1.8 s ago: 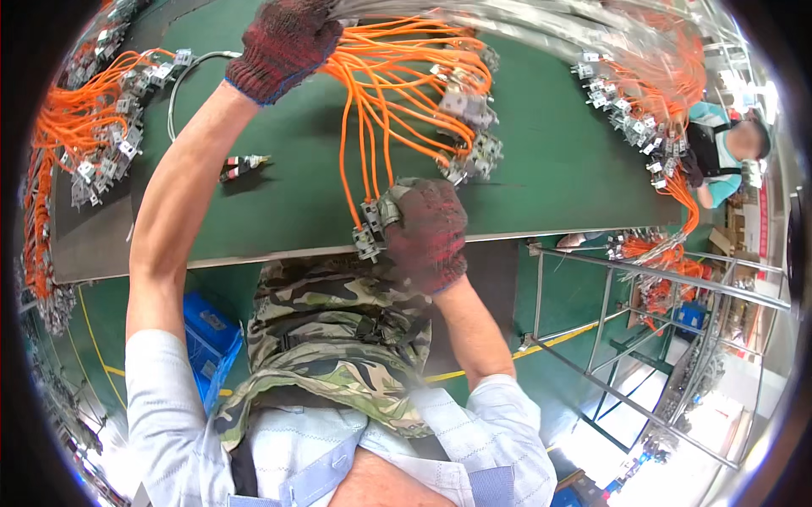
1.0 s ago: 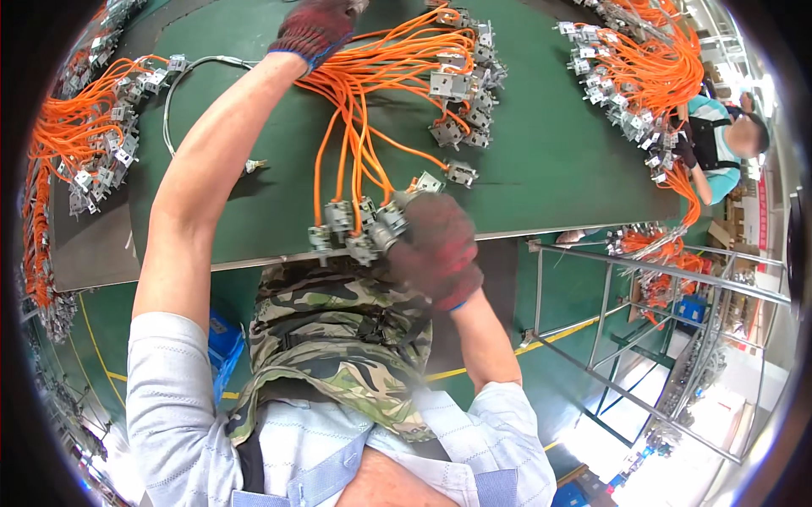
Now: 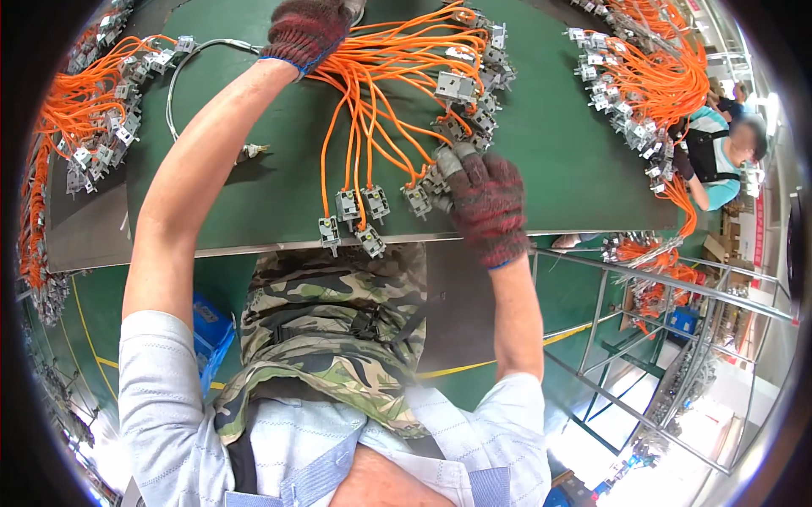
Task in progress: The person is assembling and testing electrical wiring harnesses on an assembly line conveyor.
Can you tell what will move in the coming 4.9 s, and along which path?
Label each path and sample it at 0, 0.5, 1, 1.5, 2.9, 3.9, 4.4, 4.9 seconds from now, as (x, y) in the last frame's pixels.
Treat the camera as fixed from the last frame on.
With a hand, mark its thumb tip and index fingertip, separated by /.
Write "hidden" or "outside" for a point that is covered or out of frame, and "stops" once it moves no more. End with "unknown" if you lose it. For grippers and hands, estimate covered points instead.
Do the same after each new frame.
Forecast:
bundle of orange wires with metal connectors: (391, 95) (392, 87) (392, 85) (394, 84) (375, 113) (374, 106) stops
left hand: outside (415, 186)/(416, 149) (409, 197)/(410, 169) (395, 202)/(407, 186) (406, 97)/(416, 89) (452, 60)/(446, 49) (427, 50)/(422, 44) (452, 58)/(458, 39)
right hand: (454, 191)/(445, 153) (439, 193)/(430, 151) (464, 185)/(463, 148) (474, 175)/(464, 153) (419, 170)/(428, 158) (472, 104)/(476, 78) (471, 97)/(480, 77) (462, 124)/(456, 112)

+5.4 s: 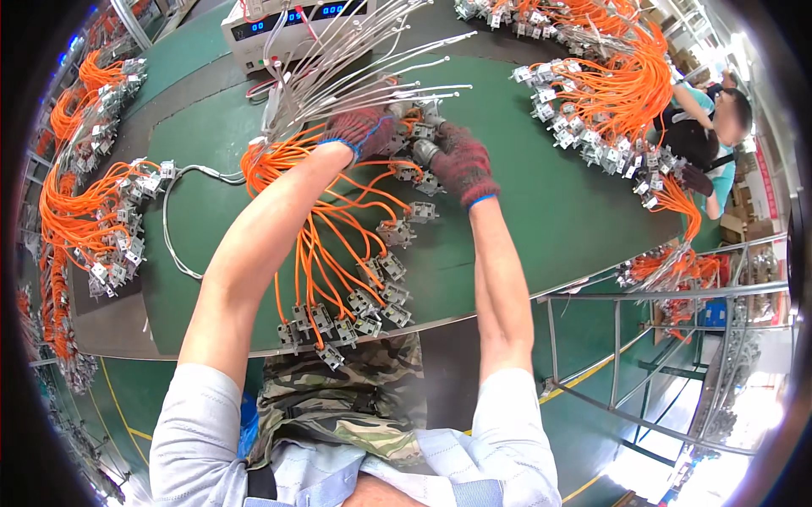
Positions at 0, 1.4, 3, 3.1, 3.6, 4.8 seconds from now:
bundle of orange wires with metal connectors: (336, 205) (327, 220) (322, 222) (320, 222) (319, 218) (329, 213)
left hand: (397, 115)/(387, 101) (400, 138)/(389, 121) (369, 206)/(383, 195) (379, 200)/(386, 192) (397, 191)/(390, 191) (420, 125)/(413, 109)
right hand: (417, 147)/(429, 126) (431, 200)/(436, 177) (424, 190)/(421, 176) (422, 187)/(419, 175) (422, 158)/(412, 133) (443, 227)/(453, 201)

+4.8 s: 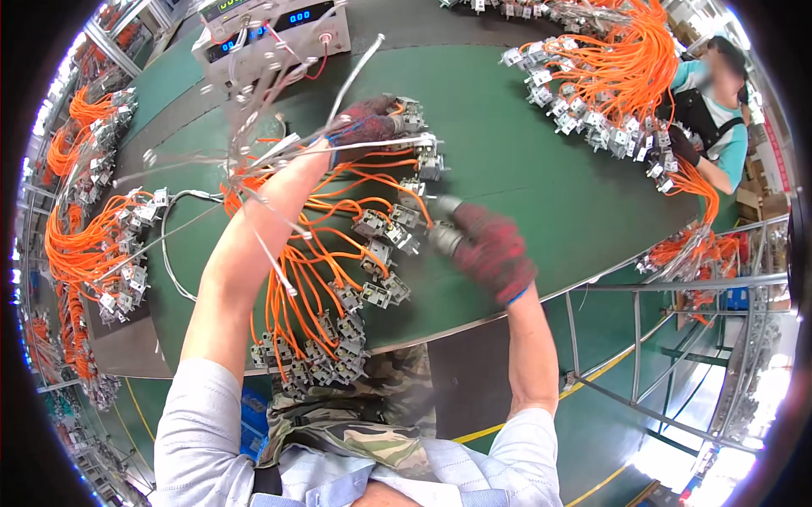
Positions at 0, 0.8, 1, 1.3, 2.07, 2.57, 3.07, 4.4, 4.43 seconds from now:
bundle of orange wires with metal connectors: (320, 228) (321, 239) (325, 237) (316, 258) (293, 230) (269, 237) (239, 265) (330, 211) (332, 209)
red and black test probes on grey cable: hidden hidden hidden hidden (215, 293) (219, 255) (207, 313) (504, 86) (500, 86)
left hand: (412, 126)/(405, 108) (405, 140)/(408, 131) (385, 146)/(386, 127) (272, 305)/(262, 263) (290, 320)/(245, 283) (224, 272)/(209, 257) (182, 312)/(186, 297) (418, 158)/(417, 121) (420, 152)/(417, 118)
right hand: (442, 235)/(453, 206) (417, 154)/(424, 132) (421, 152)/(424, 122) (466, 186)/(486, 142) (310, 328)/(291, 293) (312, 332)/(293, 293) (220, 329)/(177, 288) (510, 67)/(516, 61) (501, 71)/(508, 65)

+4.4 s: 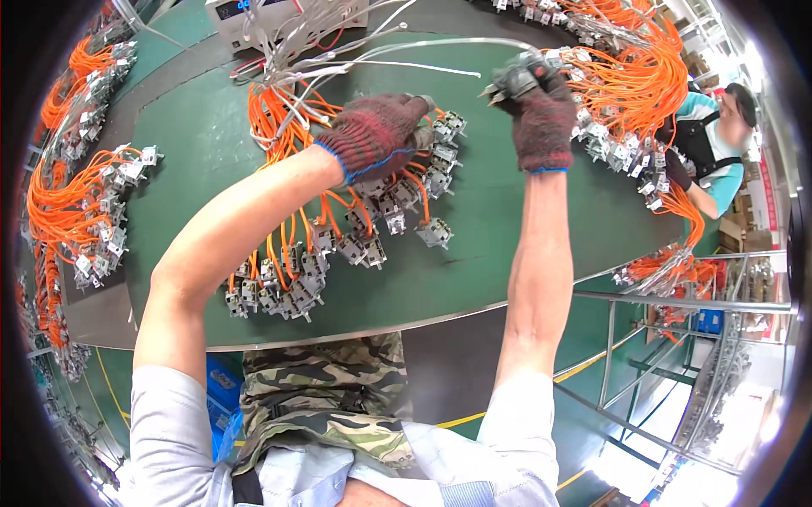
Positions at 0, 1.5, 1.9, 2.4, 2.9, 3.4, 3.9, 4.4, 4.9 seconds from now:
red and black test probes on grey cable: (514, 85) (487, 148) (482, 148) (473, 165) (467, 167) (473, 193) (477, 195) (471, 201) (452, 185)
left hand: (424, 137)/(426, 104) (424, 153)/(419, 151) (428, 153)/(423, 150) (430, 149)/(426, 149) (431, 153)/(424, 146) stops
right hand: (518, 71)/(525, 66) (480, 136)/(489, 136) (471, 140)/(482, 136) (464, 168)/(475, 156) (459, 168)/(469, 155) (467, 190)/(482, 171) (468, 190)/(480, 176) (466, 192)/(475, 182) (443, 176)/(457, 169)

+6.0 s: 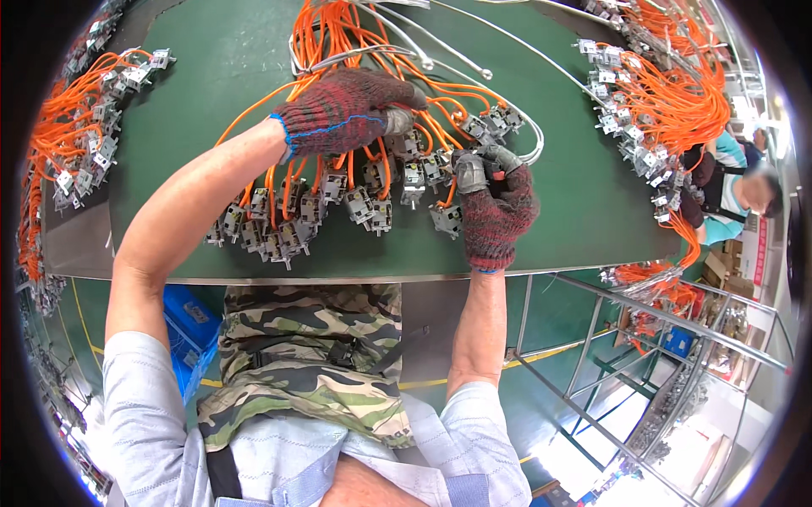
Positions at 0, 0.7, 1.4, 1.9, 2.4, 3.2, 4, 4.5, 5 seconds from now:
bundle of orange wires with metal connectors: (349, 124) (346, 129) (345, 129) (343, 129) (342, 130) (335, 126) (323, 131) (331, 134) (338, 132)
red and black test probes on grey cable: (480, 167) (487, 171) (477, 148) (459, 145) (475, 168) (423, 194) (453, 211) (437, 229) (435, 229)
right hand: (469, 162)/(487, 147) (476, 163)/(491, 153) (468, 149)/(485, 131) (447, 145)/(461, 127) (463, 161)/(484, 147) (405, 196)/(430, 178) (441, 205)/(466, 191) (432, 224)/(451, 209) (428, 223)/(447, 210)

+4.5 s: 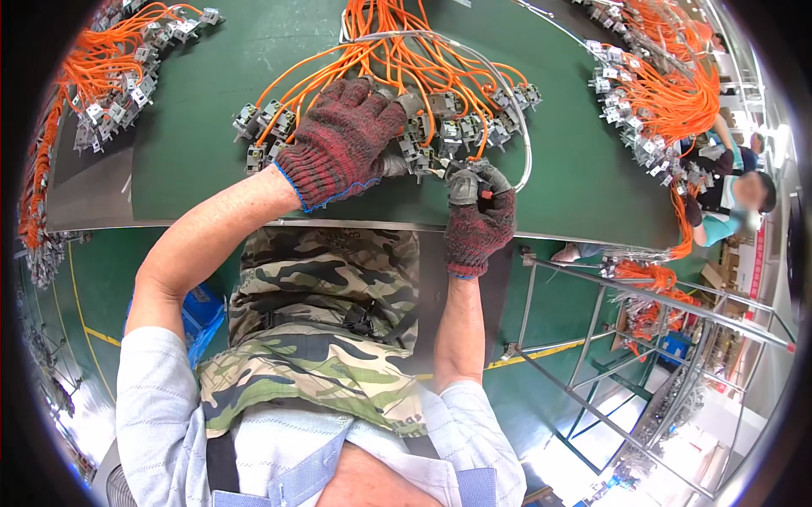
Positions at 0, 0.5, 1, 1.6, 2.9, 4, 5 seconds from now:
bundle of orange wires with metal connectors: (384, 86) (390, 86) (399, 86) (393, 84) (375, 91) (404, 99) (409, 102)
red and black test probes on grey cable: (469, 181) (467, 182) (517, 182) (518, 178) (423, 168) (457, 161) (454, 188)
left hand: (388, 160)/(410, 100) (390, 158)/(403, 107) (383, 155)/(400, 103) (378, 152)/(408, 87) (278, 116)/(264, 55) (361, 198)/(329, 127) (360, 197)/(326, 127)
right hand: (465, 176)/(482, 165) (461, 176)/(478, 165) (532, 179)/(535, 173) (525, 181)/(532, 171) (416, 166)/(438, 151) (449, 154)/(464, 145) (460, 189)/(472, 178)

